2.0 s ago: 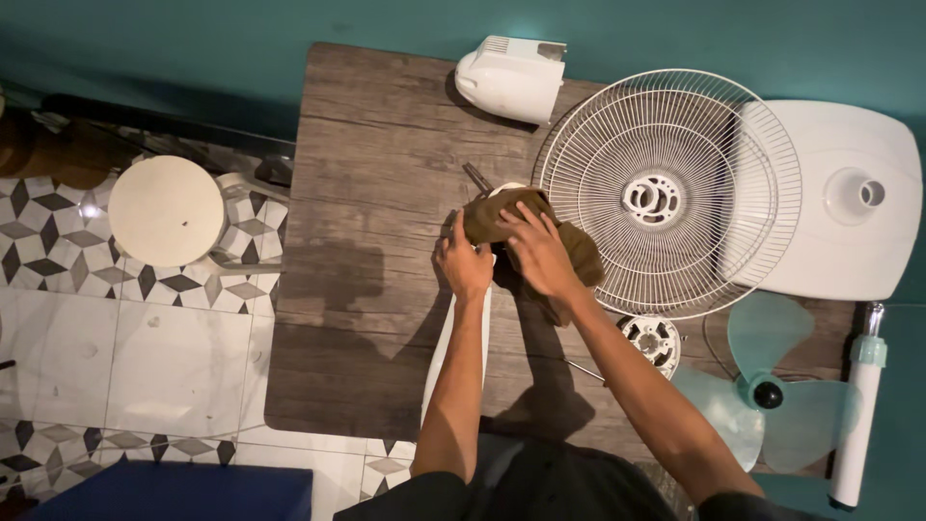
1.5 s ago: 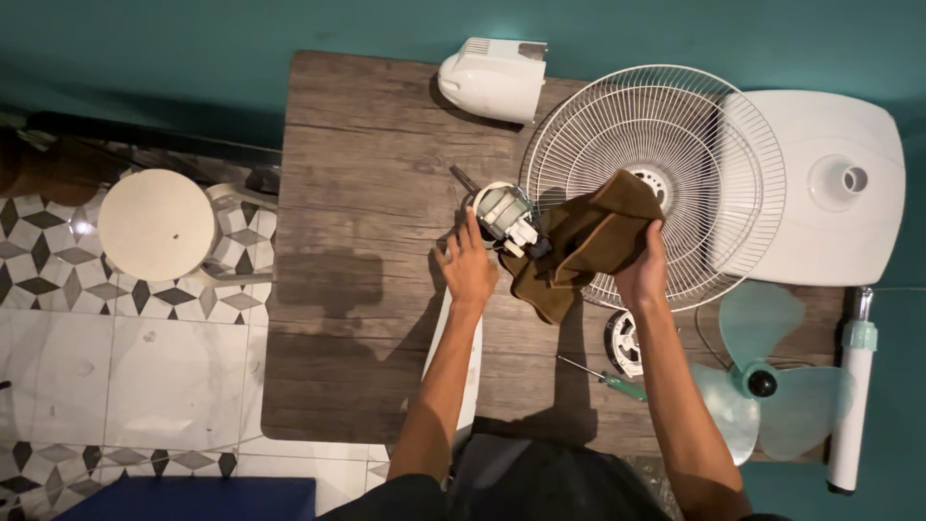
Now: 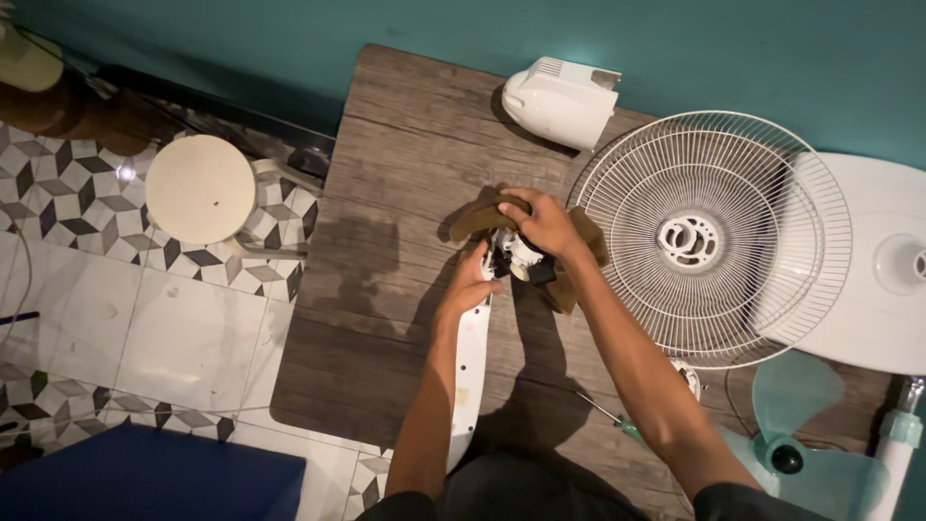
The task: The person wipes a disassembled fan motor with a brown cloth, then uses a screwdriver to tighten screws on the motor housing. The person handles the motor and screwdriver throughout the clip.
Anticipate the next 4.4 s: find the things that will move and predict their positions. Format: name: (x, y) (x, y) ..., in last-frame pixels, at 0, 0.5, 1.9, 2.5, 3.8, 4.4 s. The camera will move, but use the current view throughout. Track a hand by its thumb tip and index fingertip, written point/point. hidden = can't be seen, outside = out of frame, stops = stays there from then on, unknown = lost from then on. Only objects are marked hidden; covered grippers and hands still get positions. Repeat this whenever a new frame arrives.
fan motor with white neck column: (506, 258) (512, 251) (505, 244) (507, 232) (491, 224) (490, 223)
brown cloth: (499, 214) (533, 212) (543, 212) (558, 214) stops
right hand: (503, 208)/(505, 193) (548, 188)/(542, 188) (511, 207)/(518, 204) (552, 217)/(539, 219) (525, 236)/(525, 220) (538, 219)/(545, 204)

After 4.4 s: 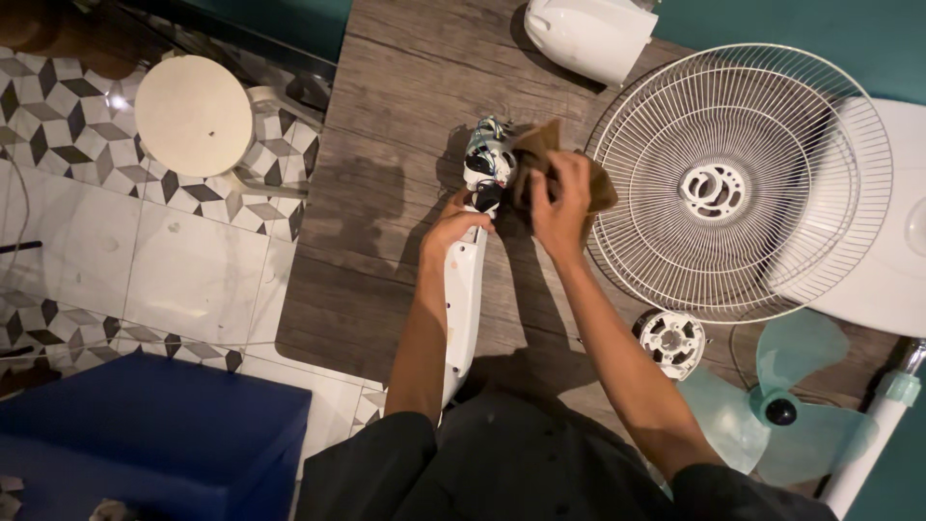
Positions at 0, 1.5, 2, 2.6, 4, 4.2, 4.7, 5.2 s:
fan motor with white neck column: (488, 174) (481, 166) (482, 164) (483, 160) (551, 168) stops
brown cloth: (554, 166) (555, 191) (552, 197) (555, 202) (558, 231) (555, 227) (551, 193) (544, 200)
left hand: (486, 225)/(488, 191) (483, 220)/(486, 190) (487, 210)/(490, 186) (485, 216)/(489, 194) (525, 215)/(515, 165) (522, 209)/(519, 167) (516, 214)/(517, 171) (524, 222)/(517, 169)
right hand: (537, 175)/(546, 158) (514, 195)/(521, 186) (508, 193)/(518, 186) (522, 186)/(533, 168) (547, 242)/(546, 235) (536, 242)/(545, 229) (553, 211)/(559, 193) (538, 221)/(539, 202)

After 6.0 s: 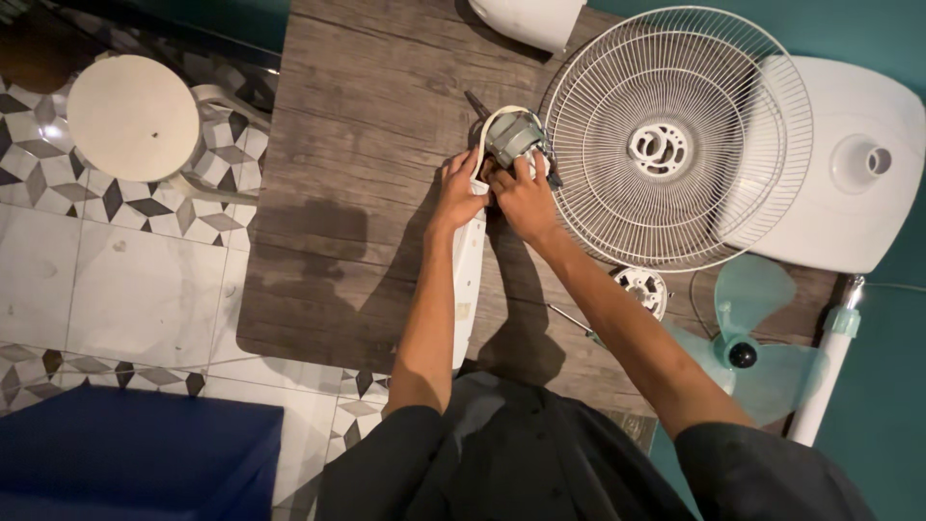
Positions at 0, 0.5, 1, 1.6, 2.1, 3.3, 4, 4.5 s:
fan motor with white neck column: (511, 140) (513, 144) (513, 140) (514, 136) (517, 137) (458, 108) (457, 134) (489, 154)
brown cloth: (496, 174) (508, 209) (489, 175) (489, 183) (502, 188) (529, 266) (512, 275) (512, 275)
left hand: (486, 199)/(478, 146) (491, 205)/(477, 149) (482, 200)/(480, 149) (475, 193)/(482, 145) (486, 193)/(484, 145) (447, 170)/(423, 116) (431, 192)/(395, 113) (472, 210)/(433, 139)
right hand: (502, 191)/(491, 173) (528, 236)/(527, 210) (499, 196)/(491, 162) (499, 198)/(496, 168) (526, 205)/(516, 181) (578, 250)/(569, 237) (480, 121)/(502, 83) (497, 153)/(506, 107)

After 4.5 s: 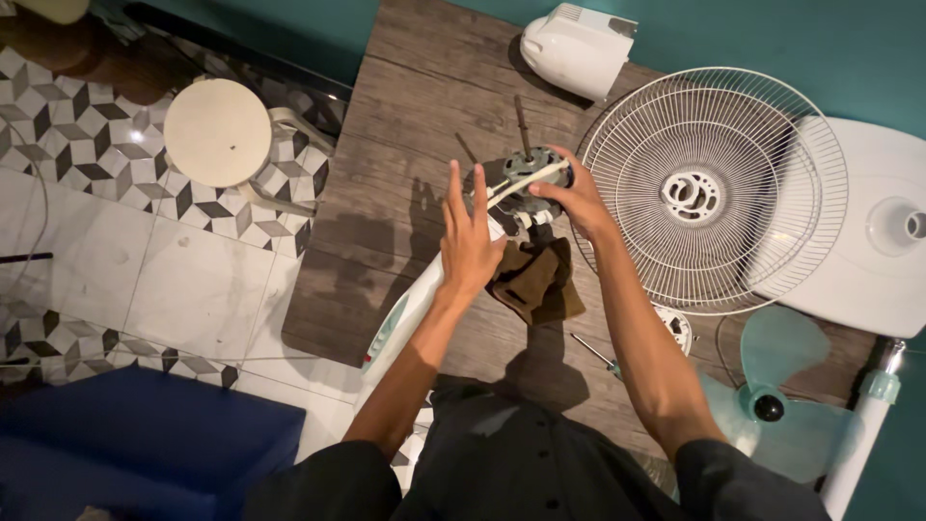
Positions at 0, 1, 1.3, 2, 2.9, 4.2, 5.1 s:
fan motor with white neck column: (524, 188) (565, 190) (571, 194) (657, 251) (646, 314) (583, 243) (595, 286)
left hand: (505, 238)/(475, 169) (533, 264)/(478, 193) (542, 274)/(484, 205) (595, 327)/(515, 262) (587, 354)/(485, 321) (445, 308)/(477, 252) (493, 293)/(522, 269)
right hand: (531, 188)/(542, 149) (575, 233)/(568, 153) (588, 240)/(573, 153) (689, 319)/(680, 193) (666, 390)/(660, 272) (574, 347)/(613, 211) (620, 379)/(602, 271)

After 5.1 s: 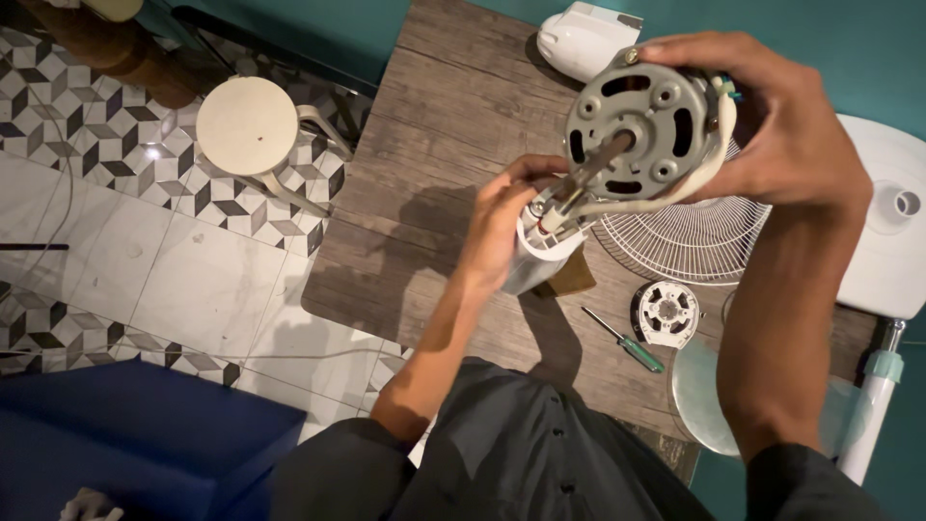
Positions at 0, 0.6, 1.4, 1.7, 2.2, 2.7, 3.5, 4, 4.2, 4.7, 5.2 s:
fan motor with white neck column: (637, 137) (639, 165) (638, 112) (642, 110) (614, 130) (618, 148) (632, 143) (596, 142) (604, 142) (622, 140) (622, 141)
green-handled screwdriver: (625, 342) (625, 342) (625, 342) (625, 342) (625, 342) (633, 326) (632, 326) (703, 357) (769, 373) (703, 296) (726, 283)
left hand: (538, 182)/(563, 165) (552, 181)/(577, 181) (566, 146)/(579, 79) (604, 134)/(597, 60) (572, 154)/(569, 80) (564, 190)/(555, 110) (591, 238)/(546, 129) (574, 232)/(512, 141) (587, 232)/(514, 142) (625, 235)/(539, 151) (642, 241)/(563, 148)
right hand: (663, 204)/(657, 60) (696, 234)/(645, 103) (672, 188)/(652, 30) (678, 163)/(686, 95) (664, 332)/(665, 335) (635, 347)/(663, 333) (630, 342)/(648, 336) (728, 348)/(725, 343) (791, 316)/(776, 303) (610, 261)/(661, 204) (635, 259)/(674, 198)

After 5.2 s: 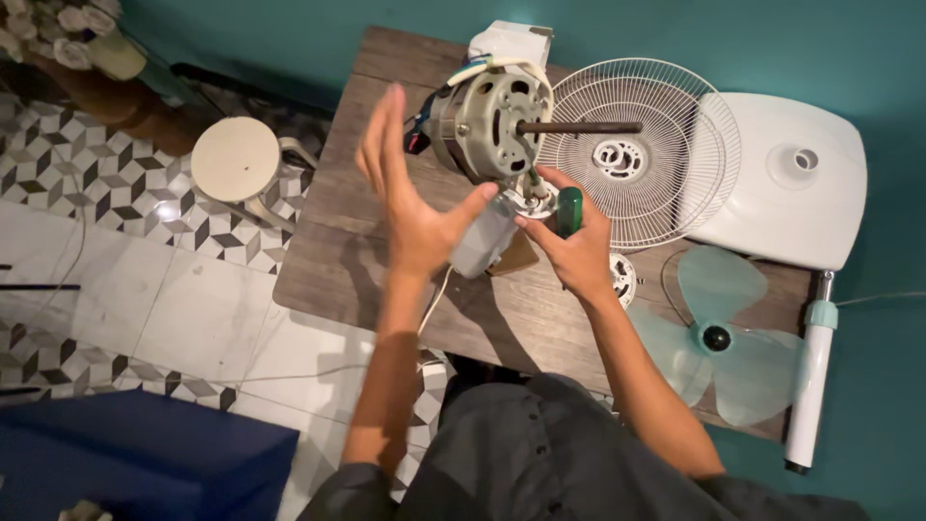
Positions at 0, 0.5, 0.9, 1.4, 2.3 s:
fan motor with white neck column: (489, 127) (462, 153) (441, 169) (431, 149) (446, 136)
green-handled screwdriver: (569, 216) (569, 220) (541, 228) (528, 228) (561, 246)
left hand: (496, 187)/(396, 102) (494, 215)/(434, 94) (477, 237)/(407, 113) (463, 212)/(370, 119) (479, 173)/(367, 89)
right hand: (520, 223)/(540, 170) (513, 226)/(534, 174) (489, 236)/(501, 180) (485, 221)/(493, 164) (608, 154)/(622, 145)

